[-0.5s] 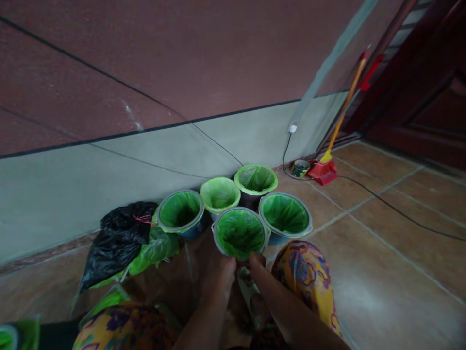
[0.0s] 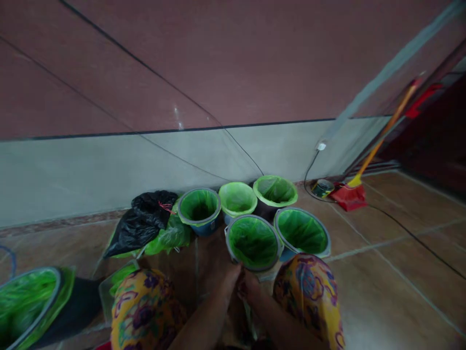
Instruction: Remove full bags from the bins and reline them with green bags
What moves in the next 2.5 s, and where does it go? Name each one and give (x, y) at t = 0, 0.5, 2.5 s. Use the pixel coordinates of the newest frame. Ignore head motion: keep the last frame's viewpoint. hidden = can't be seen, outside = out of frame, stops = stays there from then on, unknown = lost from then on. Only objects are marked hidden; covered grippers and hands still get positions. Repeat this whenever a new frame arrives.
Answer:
dark bin with gray rim and green liner: (40, 307) (40, 307) (3, 275)

